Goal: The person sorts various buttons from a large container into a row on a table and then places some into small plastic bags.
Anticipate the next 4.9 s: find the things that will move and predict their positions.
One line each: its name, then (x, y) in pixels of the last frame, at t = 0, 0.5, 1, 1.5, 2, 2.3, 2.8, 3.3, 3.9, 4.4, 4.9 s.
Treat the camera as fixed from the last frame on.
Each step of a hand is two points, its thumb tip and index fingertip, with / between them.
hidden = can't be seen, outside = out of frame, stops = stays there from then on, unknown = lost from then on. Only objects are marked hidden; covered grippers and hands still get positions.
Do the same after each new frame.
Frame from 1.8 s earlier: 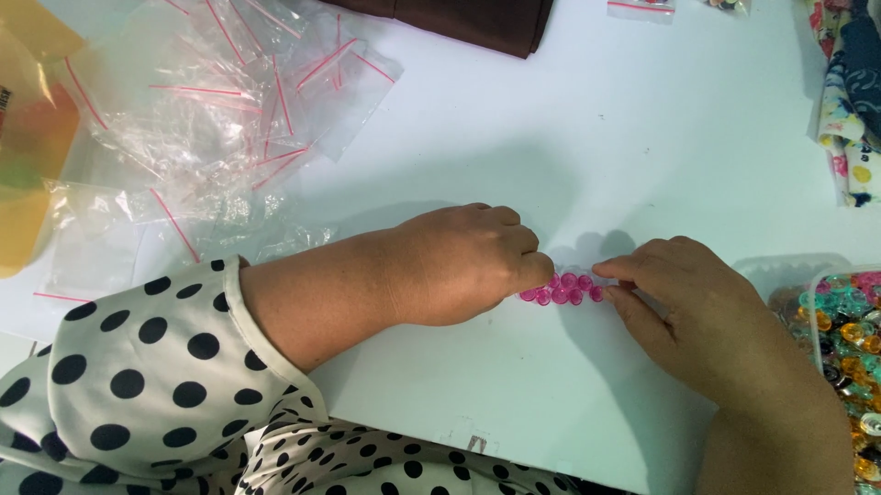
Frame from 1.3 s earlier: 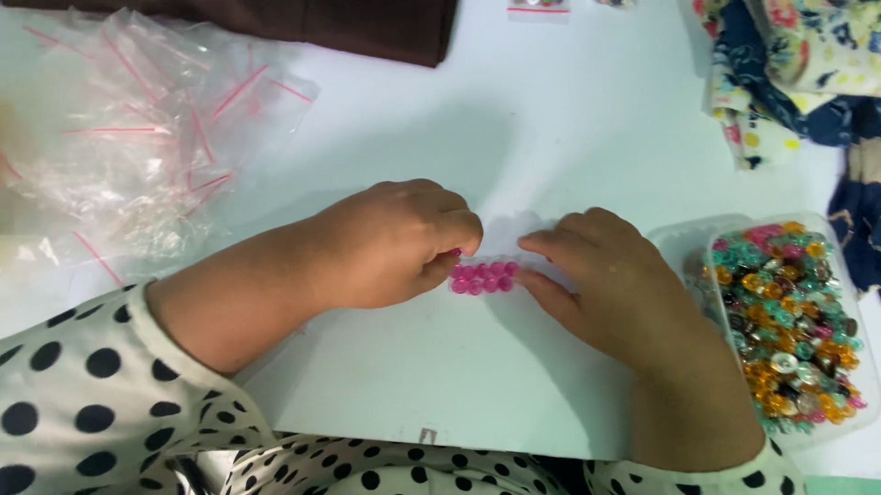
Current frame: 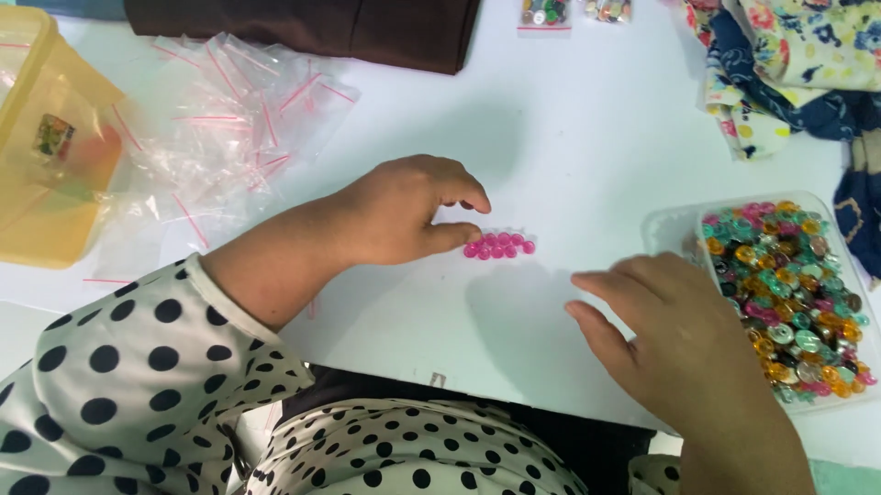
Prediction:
left hand: (475, 235)/(488, 211) (482, 261)/(474, 228) (484, 235)/(461, 235) (477, 266)/(466, 239) (475, 266)/(457, 238) (472, 240)/(446, 238) (474, 252)/(470, 224) (451, 228)/(452, 213) (458, 253)/(466, 223) (467, 265)/(470, 231) (468, 265)/(466, 230)
right hand: (578, 307)/(582, 283) (517, 235)/(515, 213) (509, 273)/(503, 245) (522, 275)/(512, 233) (522, 281)/(512, 238) (514, 268)/(508, 241) (521, 257)/(516, 218) (491, 261)/(486, 226) (497, 270)/(491, 221) (491, 251)/(487, 233) (500, 270)/(494, 223)

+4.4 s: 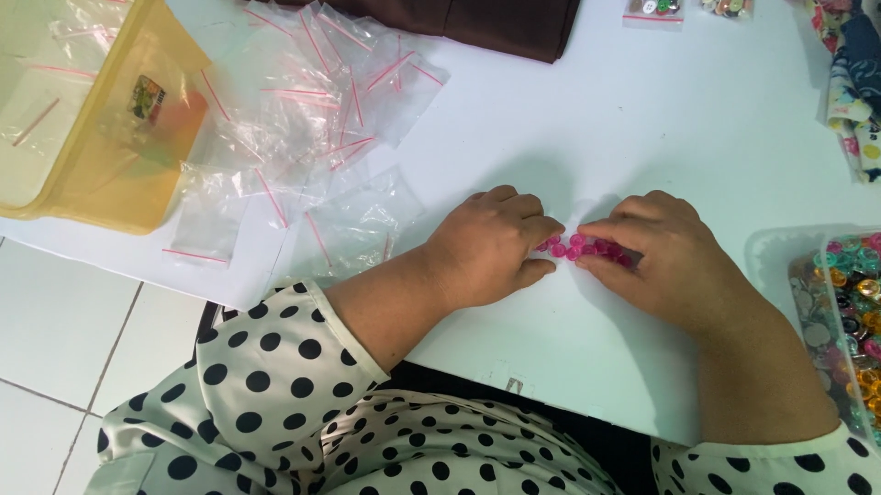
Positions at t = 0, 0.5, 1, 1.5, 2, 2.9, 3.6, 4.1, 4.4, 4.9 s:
small clear zip bag: (369, 220) (369, 220) (369, 220) (369, 220) (363, 224) (368, 227) (627, 143) (609, 184) (600, 165) (591, 164)
small clear zip bag: (351, 247) (351, 247) (351, 247) (351, 247) (337, 267) (342, 284) (442, 184) stops
left hand: (549, 267)/(556, 231) (550, 267)/(551, 230) (547, 273)/(555, 232) (608, 376)/(591, 382) unknown
right hand: (580, 255)/(578, 236) (586, 276)/(585, 226) (603, 280)/(596, 234) (580, 270)/(593, 221) (341, 303)/(336, 243) (394, 249)/(378, 252) (662, 155)/(646, 149) (617, 176)/(606, 166) (641, 157)/(626, 148) (641, 180)/(631, 170)

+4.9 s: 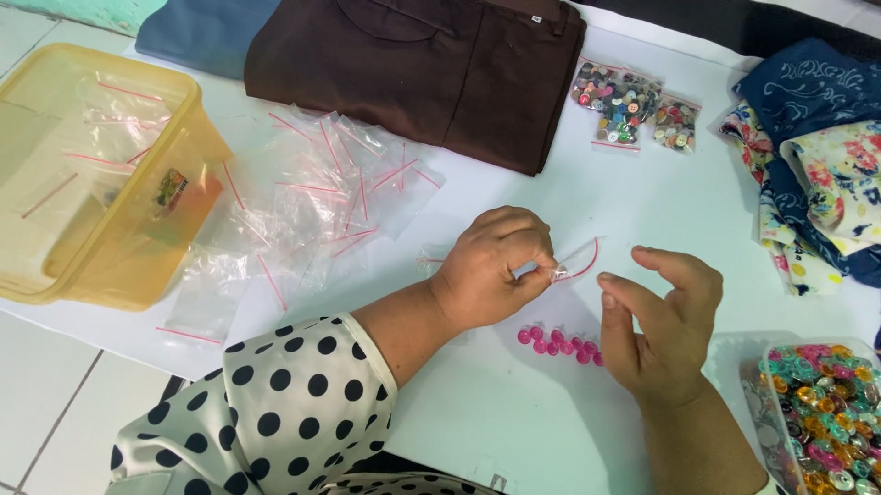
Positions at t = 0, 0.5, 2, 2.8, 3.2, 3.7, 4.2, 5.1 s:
small clear zip bag: (571, 261) (575, 273) (574, 293) (575, 290) (567, 286) (549, 265) (553, 275) (536, 243)
left hand: (553, 258)/(545, 270) (571, 266)/(556, 280) (563, 293)/(594, 256) (577, 299)/(587, 262) (583, 302)/(585, 252) (573, 298)/(574, 238) (573, 317)/(583, 249) (563, 283)/(564, 213)
right hand: (615, 286)/(607, 278) (585, 277)/(576, 271) (587, 280)/(578, 276) (566, 294)/(576, 278) (584, 292)/(578, 274) (597, 375)/(588, 348) (610, 341)/(602, 341) (579, 354)/(578, 332)

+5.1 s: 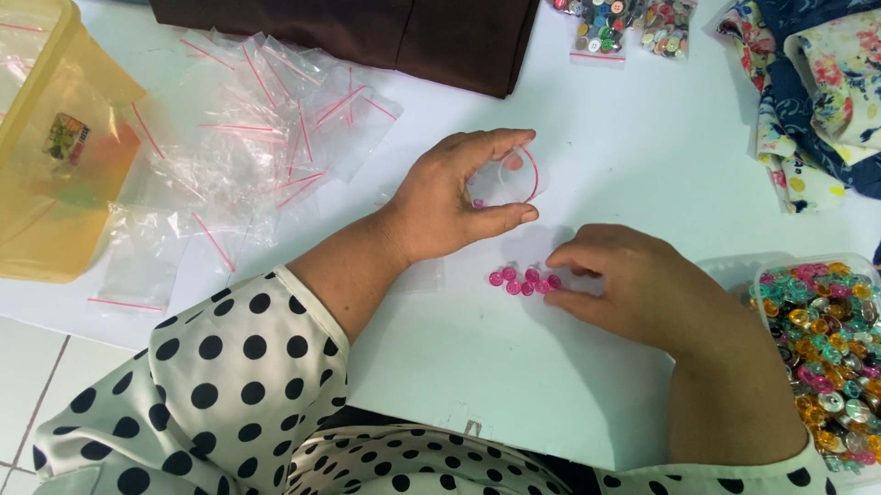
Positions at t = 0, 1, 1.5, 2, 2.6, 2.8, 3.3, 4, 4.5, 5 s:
pink buttons: (524, 282) (524, 282) (524, 282) (524, 282) (524, 282) (524, 282) (524, 282) (524, 282) (504, 275) (489, 272)
small clear zip bag: (505, 179) (527, 226) (508, 162) (493, 147) (524, 203) (460, 101) (469, 114) (502, 184) (493, 166) (499, 179)
left hand: (529, 219)/(528, 138) (540, 264)/(560, 190) (528, 193)/(523, 119) (520, 177)/(509, 103) (546, 245)/(553, 160) (490, 133)/(465, 54) (499, 151)/(473, 65) (530, 225)/(532, 142) (517, 204)/(514, 127) (523, 223)/(529, 144)
right hand: (551, 296)/(551, 273) (572, 215)/(572, 203) (554, 263)/(548, 250) (552, 292)/(551, 284) (590, 224)/(605, 188) (558, 215)/(557, 196) (481, 169)/(466, 155) (557, 198)/(554, 183) (519, 300)/(513, 265) (563, 220)/(570, 205)

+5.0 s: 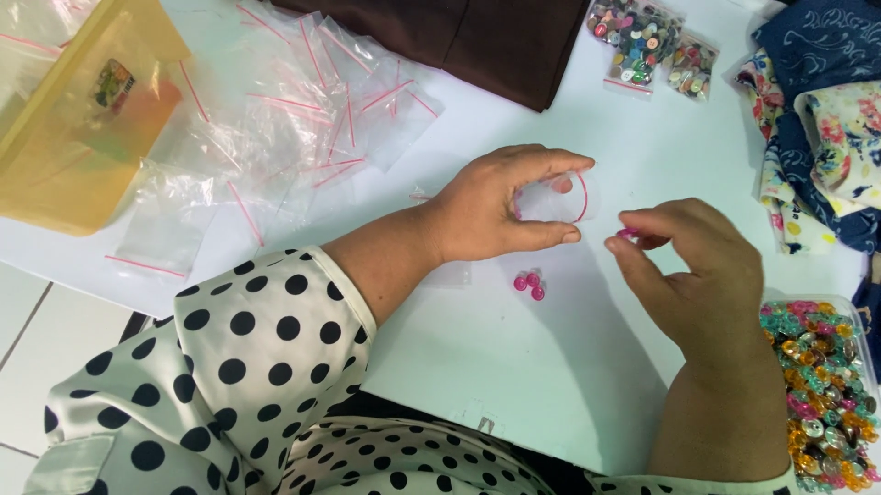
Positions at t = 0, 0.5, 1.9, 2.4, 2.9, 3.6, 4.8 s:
pink buttons: (530, 283) (530, 283) (548, 238) (510, 221) hidden hidden (583, 231)
small clear zip bag: (553, 198) (557, 216) (563, 240) (542, 174) (572, 232) (567, 190) (611, 184)
left hand: (571, 242)/(587, 169) (572, 258)/(593, 185) (576, 284)/(605, 212) (556, 174)/(571, 129) (583, 272)/(607, 204) (584, 226)/(577, 153) (568, 229)/(583, 200)
right hand: (609, 244)/(618, 230) (601, 246)/(612, 220) (602, 243)/(620, 231) (516, 315)/(511, 298) (648, 246)/(653, 246) (556, 237)/(575, 238) (604, 226)/(613, 209)

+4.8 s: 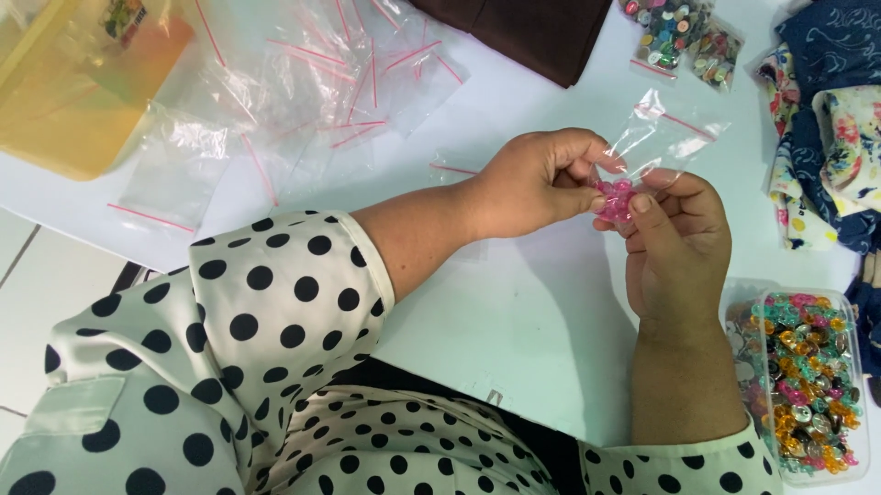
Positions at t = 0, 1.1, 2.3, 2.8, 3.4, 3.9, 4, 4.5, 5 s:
pink buttons: (614, 202) (602, 206) (598, 211) (603, 217) (595, 222) (591, 225) (594, 217) (588, 225) (577, 228)
small clear zip bag: (650, 154) (638, 169) (637, 175) (630, 176) (612, 189) (610, 198) (616, 189) (610, 197) (601, 206)
left hand: (598, 199)/(618, 169) (588, 185)/(608, 169) (580, 202)/(603, 173) (588, 206)/(600, 184) (584, 218)/(584, 209) (584, 216)/(582, 202) (588, 212)/(585, 196) (589, 202)/(595, 190) (588, 198)/(596, 194)
right hand: (638, 197)/(648, 180) (630, 199)/(643, 188) (611, 219)/(623, 183) (620, 211)/(624, 193) (608, 215)/(611, 197) (600, 216)/(610, 204) (611, 210)/(611, 207) (602, 221)/(602, 216) (603, 218)/(612, 210)

